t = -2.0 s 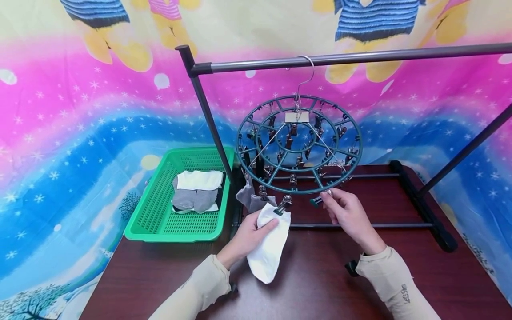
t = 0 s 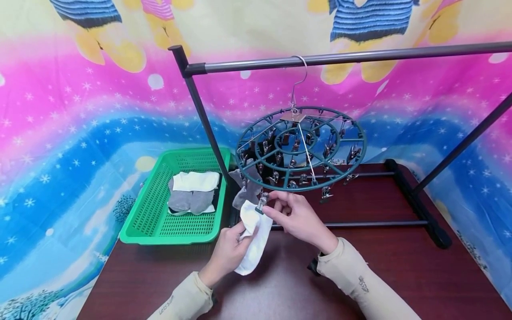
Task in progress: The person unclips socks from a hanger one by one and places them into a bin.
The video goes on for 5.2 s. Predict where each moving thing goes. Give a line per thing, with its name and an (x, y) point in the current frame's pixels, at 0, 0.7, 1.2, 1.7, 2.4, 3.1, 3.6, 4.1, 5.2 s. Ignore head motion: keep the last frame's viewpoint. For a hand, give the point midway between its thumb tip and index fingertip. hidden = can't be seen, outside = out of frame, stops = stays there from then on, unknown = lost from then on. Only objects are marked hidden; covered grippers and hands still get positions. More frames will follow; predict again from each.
white sock: (254, 237) (255, 237) (254, 235) (256, 236) (247, 237) (226, 220) (201, 195) (187, 181) (198, 189)
left hand: (258, 231) (259, 232) (255, 232) (257, 234) (247, 228) (226, 210) (196, 190) (188, 175) (198, 185)
right hand: (267, 206) (261, 202) (276, 207) (273, 205) (281, 204) (283, 205) (286, 205) stops

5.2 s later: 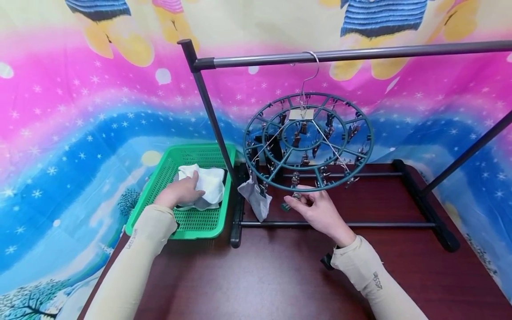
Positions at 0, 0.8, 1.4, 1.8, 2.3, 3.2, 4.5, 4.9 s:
white sock: (203, 185) (201, 193) stops
light gray sock: (246, 191) (246, 191) (246, 191) (246, 191) (246, 191) (246, 191) (246, 191) (279, 210)
left hand: (203, 182) (185, 203) (184, 202) (188, 189) (204, 220) (209, 227) (271, 207) (278, 201)
right hand: (293, 203) (295, 203) (296, 203) (297, 203) (302, 202) (325, 199) (335, 194) (335, 193)

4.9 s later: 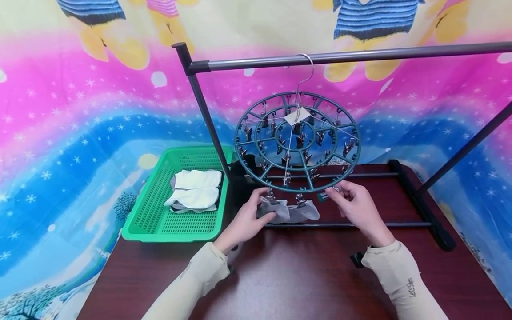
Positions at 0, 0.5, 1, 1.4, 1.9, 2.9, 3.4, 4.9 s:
light gray sock: (273, 210) (264, 225) (254, 235) (249, 239) (246, 241) (249, 245) (225, 241) (183, 177)
left hand: (274, 203) (269, 218) (257, 222) (255, 231) (253, 234) (255, 240) (233, 231) (193, 164)
right hand: (331, 194) (330, 194) (328, 201) (305, 222) (259, 205) (260, 202) (265, 202) (270, 201)

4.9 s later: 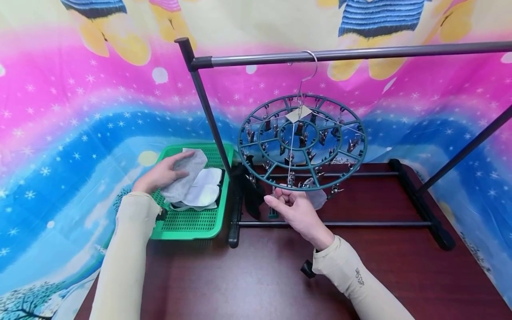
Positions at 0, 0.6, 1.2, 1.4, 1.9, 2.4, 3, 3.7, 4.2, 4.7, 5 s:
light gray sock: (316, 197) (316, 197) (316, 197) (316, 197) (316, 197) (316, 197) (303, 205) (290, 213) (281, 216) (266, 221) (267, 228)
left hand: (193, 162) (191, 173) (186, 182) (185, 184) (187, 183) (191, 174) (211, 227) (205, 230) (205, 230) (219, 212) (251, 221)
right hand: (271, 200) (273, 201) (274, 202) (274, 202) (274, 202) (271, 204) (271, 204) (297, 207) (280, 200) (275, 207) (274, 212)

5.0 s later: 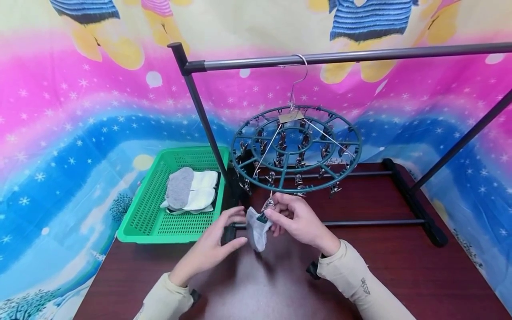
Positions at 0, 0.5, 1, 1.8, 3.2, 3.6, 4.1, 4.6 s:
light gray sock: (258, 229) (245, 240) (247, 241) (245, 241) (192, 196) (189, 179) (202, 178) (205, 178)
left hand: (246, 224) (242, 232) (240, 234) (239, 235) (193, 186) (195, 171) (208, 171) (211, 174)
right hand: (269, 214) (273, 212) (273, 211) (274, 209) (282, 209) stops

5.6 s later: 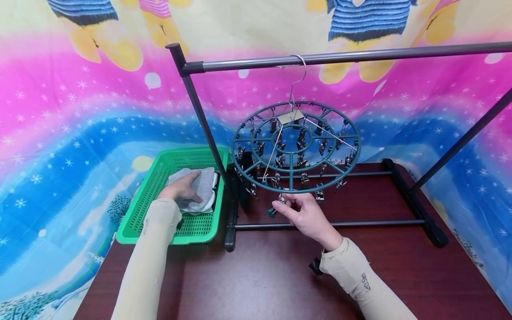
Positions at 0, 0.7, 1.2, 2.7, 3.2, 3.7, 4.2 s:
left hand: (203, 185) (199, 183) (196, 193) (189, 238) stops
right hand: (283, 209) (283, 210) (283, 210) (326, 198) (336, 191) (325, 206) (353, 165)

